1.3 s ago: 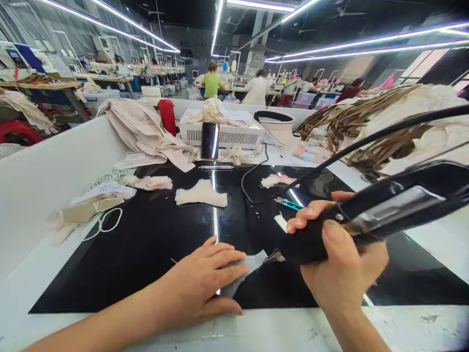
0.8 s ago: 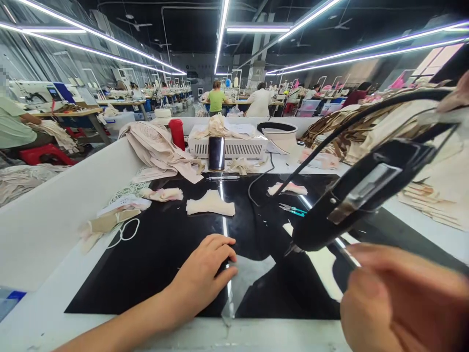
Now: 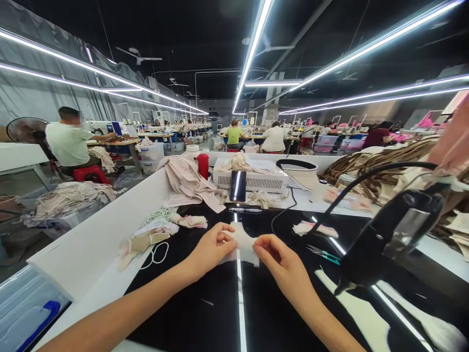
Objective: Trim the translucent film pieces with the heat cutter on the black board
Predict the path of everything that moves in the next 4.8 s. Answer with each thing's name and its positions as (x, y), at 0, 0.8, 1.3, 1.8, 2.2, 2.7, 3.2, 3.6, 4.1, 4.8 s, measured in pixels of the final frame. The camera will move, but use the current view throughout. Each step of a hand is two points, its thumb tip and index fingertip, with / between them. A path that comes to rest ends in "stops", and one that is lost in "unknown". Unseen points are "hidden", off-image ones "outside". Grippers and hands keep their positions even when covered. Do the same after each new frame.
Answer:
translucent film piece: (243, 244) (238, 235) stops
translucent film piece: hidden hidden hidden hidden hidden hidden (389, 299) outside outside (290, 339)
left hand: (238, 243)/(235, 235) (232, 228)/(236, 221) (229, 226)/(232, 219) (275, 291)/(284, 294) outside/(342, 349) outside/(343, 339) outside/(352, 345) outside/(354, 341) (361, 351)/(343, 349) (284, 306)/(269, 307)
right hand: (256, 244)/(256, 251) (247, 227)/(244, 223) (248, 250)/(243, 244) (385, 351)/(374, 342) (376, 340)/outside (380, 336)/outside (407, 301)/(392, 310) outside outside outside

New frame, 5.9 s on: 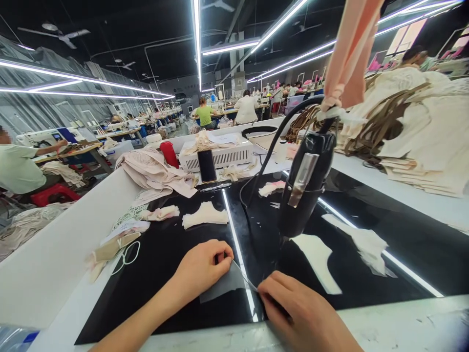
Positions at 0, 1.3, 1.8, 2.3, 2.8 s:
translucent film piece: hidden hidden (362, 242) (396, 237) (266, 298)
left hand: (229, 260)/(233, 265) (220, 245)/(216, 241) (220, 246)/(216, 240) (223, 244)/(219, 239) (260, 302)/(261, 287)
right hand: (267, 291)/(264, 307) (378, 257)/(375, 264) (386, 242)/(386, 254) (424, 229)/(410, 244) (264, 277)/(266, 303)

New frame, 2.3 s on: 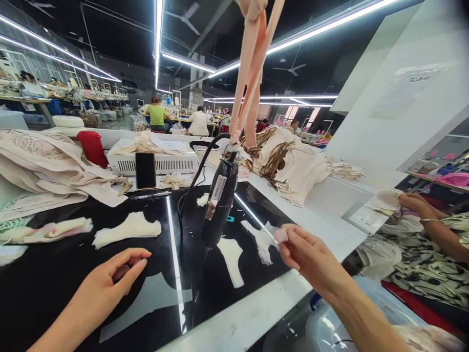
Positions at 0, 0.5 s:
translucent film piece: (275, 236) (185, 312)
left hand: (150, 261)/(148, 256) (177, 320)/(183, 301)
right hand: (285, 229)/(281, 240) (183, 291)/(185, 317)

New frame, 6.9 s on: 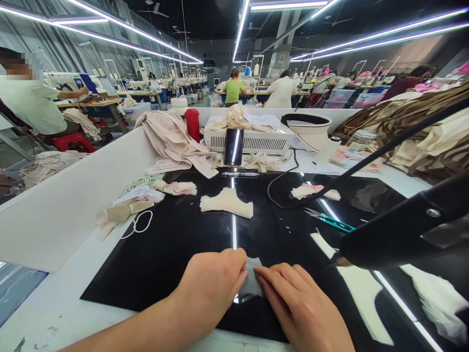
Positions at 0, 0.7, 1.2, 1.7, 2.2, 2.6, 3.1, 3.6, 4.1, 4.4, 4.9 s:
black corded heat cutter: (418, 225) (418, 225) (418, 225) (450, 215) hidden (375, 216) (371, 212) (351, 208) hidden hidden hidden
translucent film piece: (250, 278) (255, 266) (256, 267) (274, 297) (275, 298) (275, 297) (275, 298) (276, 298) (274, 297) (271, 297) (281, 306)
left hand: (239, 269)/(237, 276) (251, 279)/(259, 281) (251, 282)/(258, 281) (255, 296)/(263, 288) (258, 297)/(263, 291) (263, 301)/(266, 289) (261, 300)/(264, 291) (261, 300)/(265, 291) (257, 303)/(268, 291) (254, 302)/(266, 293) (298, 320)/(292, 303)
right hand: (267, 280)/(255, 272) (269, 279)/(255, 273) (272, 286)/(258, 279) (409, 262)/(427, 195) (340, 239)/(349, 207) (313, 231)/(329, 204) (309, 226)/(322, 201) (296, 224)/(310, 199) (366, 243)/(371, 209) (446, 304)/(438, 248) (426, 294)/(429, 247)

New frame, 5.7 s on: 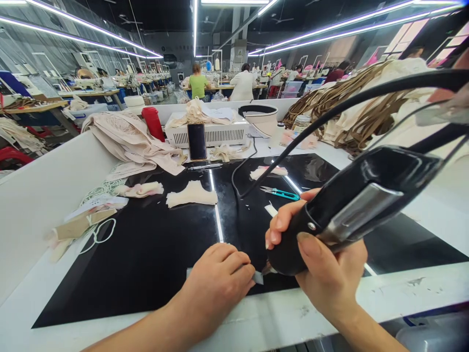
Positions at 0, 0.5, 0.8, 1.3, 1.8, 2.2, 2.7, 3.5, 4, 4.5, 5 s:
black corded heat cutter: (355, 210) (368, 222) (355, 212) (253, 200) (233, 202) (233, 208) (236, 205) (254, 210) (248, 209) (246, 227) (240, 223)
translucent film piece: (249, 276) (252, 277) (233, 265) (215, 272) (211, 275) (207, 278) (217, 278) (229, 273) (227, 273) (222, 279) (221, 270)
left hand: (256, 277)/(256, 274) (255, 281)/(258, 273) (218, 282)/(226, 260) (197, 280)/(198, 277) (197, 282)/(199, 274) (187, 274)/(197, 273) (190, 285)/(204, 290) (216, 306)/(229, 261) (221, 318)/(233, 259) (218, 314)/(233, 260) (215, 303)/(226, 278)
right hand: (299, 230)/(307, 209) (305, 242)/(312, 209) (307, 235)/(306, 198) (210, 229)/(224, 196) (194, 232)/(211, 198) (197, 235)/(210, 204) (200, 247)/(219, 198) (231, 219)/(246, 187) (227, 219)/(240, 192) (224, 235)/(239, 206) (216, 234)/(236, 198)

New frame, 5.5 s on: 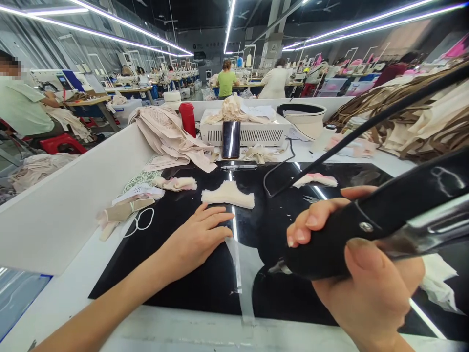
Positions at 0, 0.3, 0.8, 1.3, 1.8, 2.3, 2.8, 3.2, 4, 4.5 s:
black corded heat cutter: (385, 217) (381, 215) (369, 225) (361, 244) (359, 277) (380, 260) (413, 224) (390, 231) (383, 247) (380, 271)
translucent film piece: (246, 267) (246, 271) (247, 271) (249, 273) (249, 273) (255, 264) (267, 268) (265, 268) (264, 268) (262, 271)
left hand: (223, 237)/(232, 240) (255, 315)/(263, 268) (255, 321)/(265, 268) (254, 317)/(267, 270) (254, 319)/(269, 272) (252, 314)/(263, 263) (258, 313)/(266, 286) (258, 315)/(269, 288) (255, 314)/(272, 283) (254, 321)/(272, 285)
right hand: (348, 232)/(348, 194) (315, 233)/(325, 197) (316, 238)/(328, 202) (320, 252)/(325, 213) (340, 295)/(331, 236) (345, 275)/(345, 226) (361, 221)/(382, 192) (335, 245)/(349, 209) (333, 257)/(339, 220) (336, 293)/(331, 234)

